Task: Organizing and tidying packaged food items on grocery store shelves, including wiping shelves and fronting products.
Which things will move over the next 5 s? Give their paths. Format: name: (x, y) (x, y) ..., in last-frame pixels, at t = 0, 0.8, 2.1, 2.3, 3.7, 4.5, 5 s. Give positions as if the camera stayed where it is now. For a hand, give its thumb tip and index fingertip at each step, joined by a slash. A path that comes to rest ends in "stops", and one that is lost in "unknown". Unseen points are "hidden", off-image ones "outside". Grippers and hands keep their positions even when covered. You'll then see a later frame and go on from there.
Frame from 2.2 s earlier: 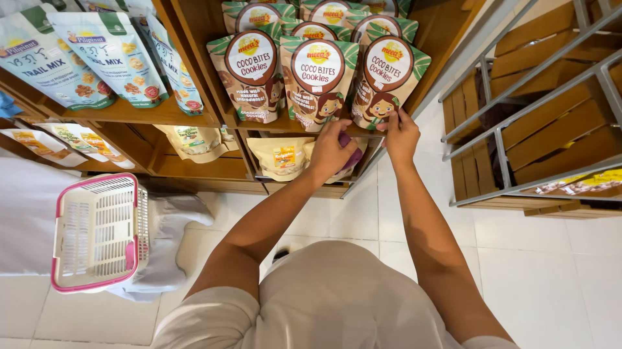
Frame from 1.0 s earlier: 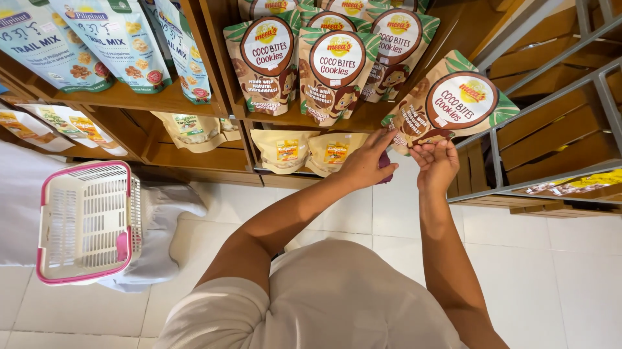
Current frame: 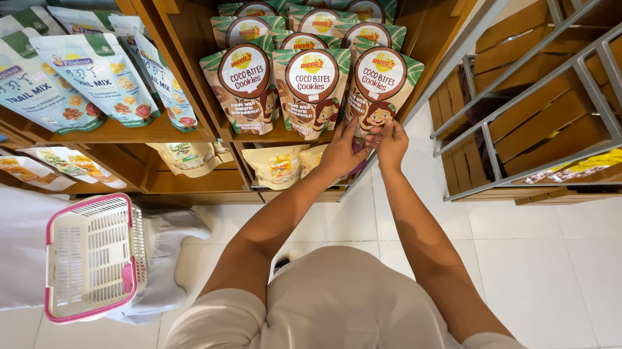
purple cleaning cloth: (356, 155) (351, 146) (350, 138) (341, 142) (318, 150) (318, 150) (315, 156)
Coco Bites cookie pouch: (312, 90) (312, 90) (312, 90) (312, 90) (318, 77) (321, 78) (325, 79)
left hand: (367, 153)/(355, 115) (359, 138)/(356, 108) (360, 130)/(352, 97) (352, 130)/(341, 101) (325, 144)/(310, 113) (323, 145)/(310, 113) (321, 148)/(303, 117)
right hand: (390, 119)/(382, 120) (393, 106)/(390, 98) (394, 44)/(394, 32) (400, 37)/(402, 29) (325, 130)/(324, 115) (322, 135)/(322, 117) (359, 132)/(364, 120)

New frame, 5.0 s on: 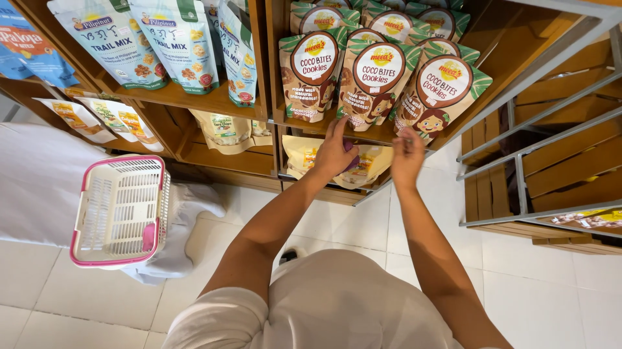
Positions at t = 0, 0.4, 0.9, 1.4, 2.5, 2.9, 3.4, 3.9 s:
purple cleaning cloth: (350, 155) (376, 171) (395, 171) (400, 174) (287, 150) (282, 199) (282, 244) (213, 205)
left hand: (358, 148)/(345, 115) (390, 166)/(383, 131) (411, 157)/(394, 123) (417, 165)/(405, 126) (298, 151)/(285, 116) (289, 188)/(286, 174) (284, 236)/(282, 230) (194, 196)/(208, 191)
right hand: (398, 139)/(405, 128) (449, 132)/(449, 124) (437, 134)/(434, 126) (439, 136)/(430, 133) (308, 135)/(308, 124) (300, 184)/(296, 181) (298, 226)/(294, 220) (255, 188)/(251, 181)

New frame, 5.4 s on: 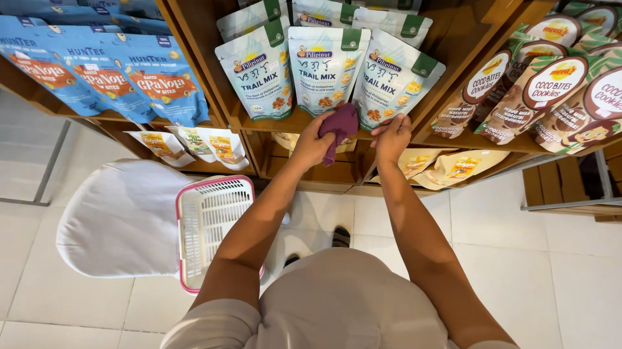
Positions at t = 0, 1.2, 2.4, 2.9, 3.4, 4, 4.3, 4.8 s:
purple cleaning cloth: (339, 126) (356, 97) (245, 124) (247, 87) (259, 93) (263, 95) (282, 93) (302, 93)
left hand: (332, 135)/(333, 113) (353, 123)/(358, 96) (243, 139)/(238, 117) (250, 119)/(243, 86) (257, 113)/(252, 84) (261, 114)/(256, 85) (278, 112)/(276, 83) (296, 110)/(297, 81)
right hand: (401, 113)/(390, 118) (401, 111)/(388, 118) (282, 99)/(287, 81) (277, 25)/(271, 8) (242, 8)/outside outside outside outside

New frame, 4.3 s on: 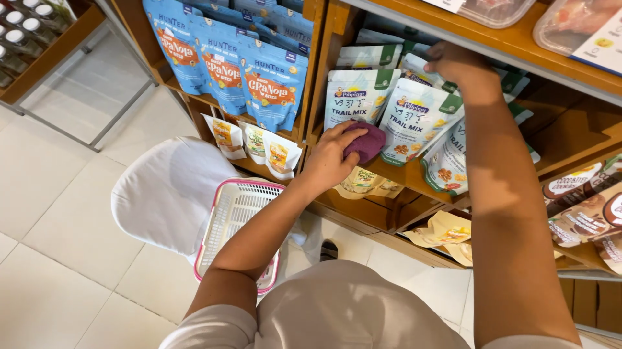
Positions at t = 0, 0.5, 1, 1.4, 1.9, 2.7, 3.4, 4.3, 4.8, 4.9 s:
purple cleaning cloth: (365, 142) (384, 147) (382, 150) (385, 153) (382, 156) (383, 157) (382, 147) (387, 151) (378, 165) (377, 168)
left hand: (355, 156)/(364, 131) (372, 160)/(383, 136) (370, 163)/(381, 139) (373, 164)/(384, 142) (368, 167)/(380, 144) (369, 167)/(381, 144) (369, 160)/(381, 135) (375, 164)/(387, 138) (364, 177)/(377, 151) (363, 181)/(376, 156)
right hand: (424, 66)/(426, 50) (441, 65)/(433, 62) (463, 74)/(465, 60) (479, 88)/(478, 77) (484, 90)/(486, 81) (445, 70)/(448, 69) (426, 47)/(429, 26) (384, 50)/(385, 40) (396, 42)/(399, 34) (399, 44)/(402, 35)

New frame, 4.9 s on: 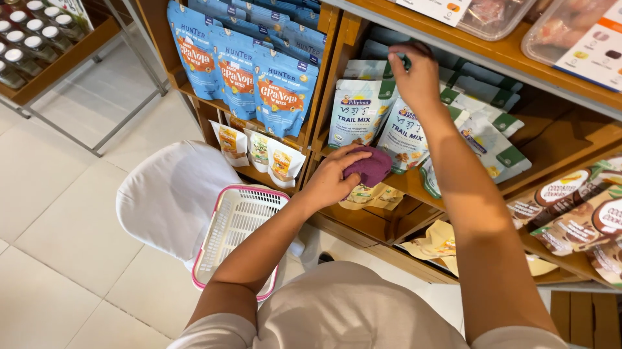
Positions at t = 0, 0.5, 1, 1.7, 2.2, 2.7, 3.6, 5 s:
purple cleaning cloth: (370, 166) (363, 181) (352, 217) (400, 300) outside (391, 332) (336, 270) (310, 194)
left hand: (356, 178)/(369, 154) (348, 201)/(352, 164) (356, 241)/(346, 203) (398, 329)/(399, 280) outside/(426, 331) outside/(390, 316) (323, 287)/(323, 254) (308, 203)/(303, 188)
right hand: (391, 57)/(393, 50) (381, 195)/(363, 180) (357, 217)/(350, 205) (408, 291)/(395, 280) (433, 348)/(425, 341) (399, 326)/(390, 317) (346, 268)/(342, 267) (355, 241)/(355, 237)

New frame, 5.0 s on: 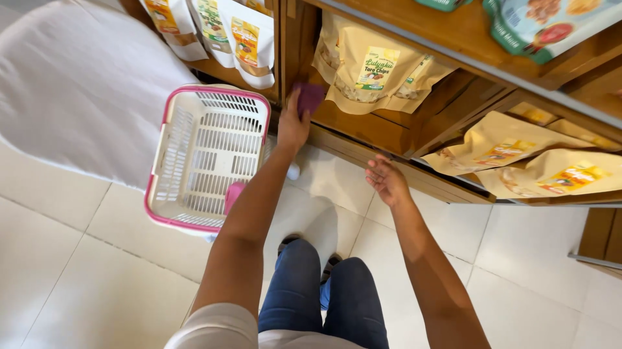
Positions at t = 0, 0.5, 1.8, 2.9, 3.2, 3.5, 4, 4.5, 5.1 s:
purple cleaning cloth: (310, 97) (356, 145) (408, 210) (449, 170) (453, 172) (488, 227) (540, 334) outside (245, 348)
left hand: (308, 111)/(298, 88) (344, 154)/(349, 140) (402, 211)/(400, 200) (463, 173)/(447, 162) (464, 179)/(447, 170) (492, 240)/(481, 223) outside outside outside/(225, 337)
right hand: (378, 162)/(377, 157) (396, 152)/(397, 146) (449, 213)/(434, 210) (504, 172)/(492, 165) (507, 178)/(493, 173) (520, 230)/(498, 227) (548, 325)/(517, 303) (469, 299)/(434, 290) (267, 304)/(253, 296)

